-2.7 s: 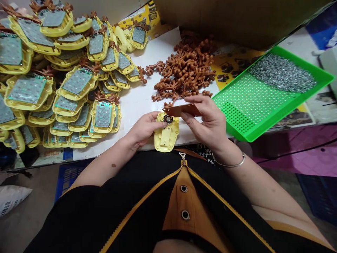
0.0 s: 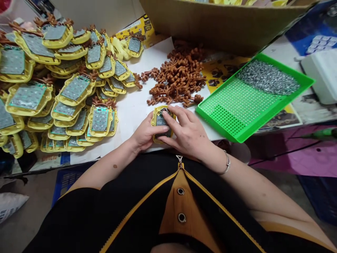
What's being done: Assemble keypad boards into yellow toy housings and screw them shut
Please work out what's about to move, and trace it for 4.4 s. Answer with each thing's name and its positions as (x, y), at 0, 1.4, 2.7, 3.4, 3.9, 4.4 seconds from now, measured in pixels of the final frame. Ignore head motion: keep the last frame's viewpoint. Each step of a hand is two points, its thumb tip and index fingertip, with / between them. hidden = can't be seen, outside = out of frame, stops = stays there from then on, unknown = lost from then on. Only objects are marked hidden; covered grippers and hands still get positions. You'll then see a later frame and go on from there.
yellow toy housing: (162, 124) (189, 127) (188, 120) (187, 122) stops
keypad circuit board: (163, 124) (188, 127) (188, 121) (187, 123) stops
electric screwdriver: (325, 134) outside hidden hidden (295, 60) (295, 57)
left hand: (170, 128)/(165, 111) (200, 129)/(194, 119) (202, 119)/(191, 112) (199, 121)/(192, 112) (197, 122)/(191, 112) (196, 123)/(191, 114)
right hand: (158, 137)/(160, 112) outside unknown

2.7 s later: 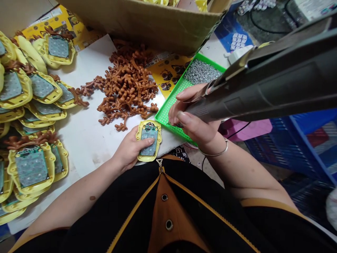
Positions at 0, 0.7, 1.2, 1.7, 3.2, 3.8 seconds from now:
electric screwdriver: hidden hidden (211, 113) (211, 110) (254, 124) (230, 179)

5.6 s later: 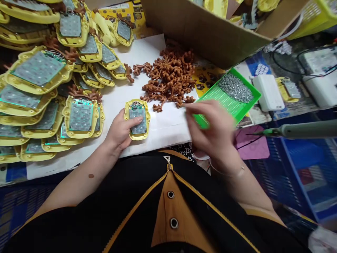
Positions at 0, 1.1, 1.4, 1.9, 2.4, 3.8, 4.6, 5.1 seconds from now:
yellow toy housing: (137, 119) (148, 133) (145, 132) (146, 134) (144, 136) (147, 140) (145, 137) (131, 115)
keypad circuit board: (137, 120) (148, 134) (145, 133) (146, 135) (144, 137) (147, 141) (145, 138) (131, 115)
brown plastic antler piece: hidden hidden (165, 110) (162, 109) (159, 113) (161, 120) (157, 117) (130, 83)
left hand: (147, 119)/(139, 110) (158, 137)/(154, 121) (162, 136)/(155, 121) (164, 136)/(157, 123) (163, 138)/(158, 125) (165, 142)/(159, 131) (161, 140)/(158, 129) (138, 113)/(131, 93)
right hand: (178, 111)/(168, 109) (165, 119)/(169, 114) (174, 112)/(171, 112) (170, 115)/(169, 112) (168, 119)/(167, 114) (163, 123)/(164, 123) (167, 121)/(164, 120) (167, 119)/(163, 114)

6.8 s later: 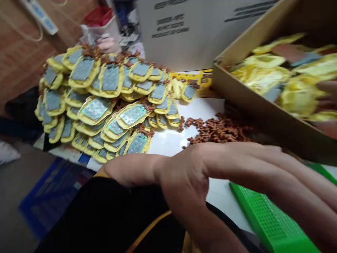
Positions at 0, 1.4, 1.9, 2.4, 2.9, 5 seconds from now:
blue plastic crate: (53, 197) (49, 209) (43, 219) (35, 232) stops

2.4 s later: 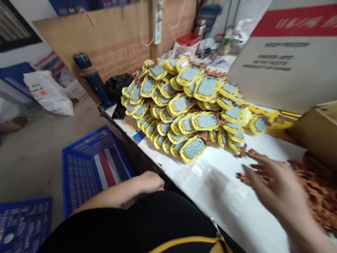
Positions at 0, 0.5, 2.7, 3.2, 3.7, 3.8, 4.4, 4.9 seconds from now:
left hand: (163, 191)/(161, 193) (183, 162)/(185, 143) unknown
right hand: (245, 169)/(248, 158) (189, 149)/(204, 132) (213, 167)/(211, 158) (213, 170)/(210, 160) (216, 169)/(214, 160) (230, 168)/(231, 159) outside unknown

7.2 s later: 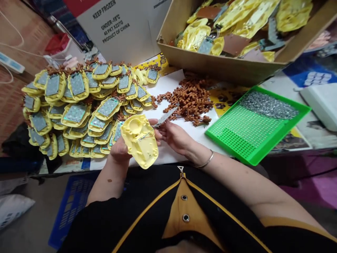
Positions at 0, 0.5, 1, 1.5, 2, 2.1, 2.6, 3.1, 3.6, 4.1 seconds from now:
yellow toy housing: (140, 141) (148, 138) (137, 129) (160, 139) (162, 136) (162, 136) (162, 138) (162, 139) (165, 142) (164, 142)
keypad circuit board: (166, 117) (180, 126) (171, 144) (180, 154) (182, 150) (184, 147) (183, 151) (182, 156) (185, 153) (183, 152)
left hand: (126, 147)/(149, 120) (142, 146)/(155, 122) (125, 135)/(140, 114) (154, 137)/(172, 127) (155, 132)/(171, 130) (154, 132)/(172, 129) (156, 138)/(170, 128) (155, 136)/(171, 130) (159, 138)/(171, 134) (158, 139)/(171, 135)
right hand: (163, 118)/(156, 125) (177, 136)/(171, 125) (180, 144)/(173, 131) (177, 132)/(164, 129) (171, 130)/(167, 124) (171, 129)/(167, 125) (173, 133)/(168, 129) (174, 132)/(169, 128) (173, 133)/(164, 133) (169, 131)/(170, 128)

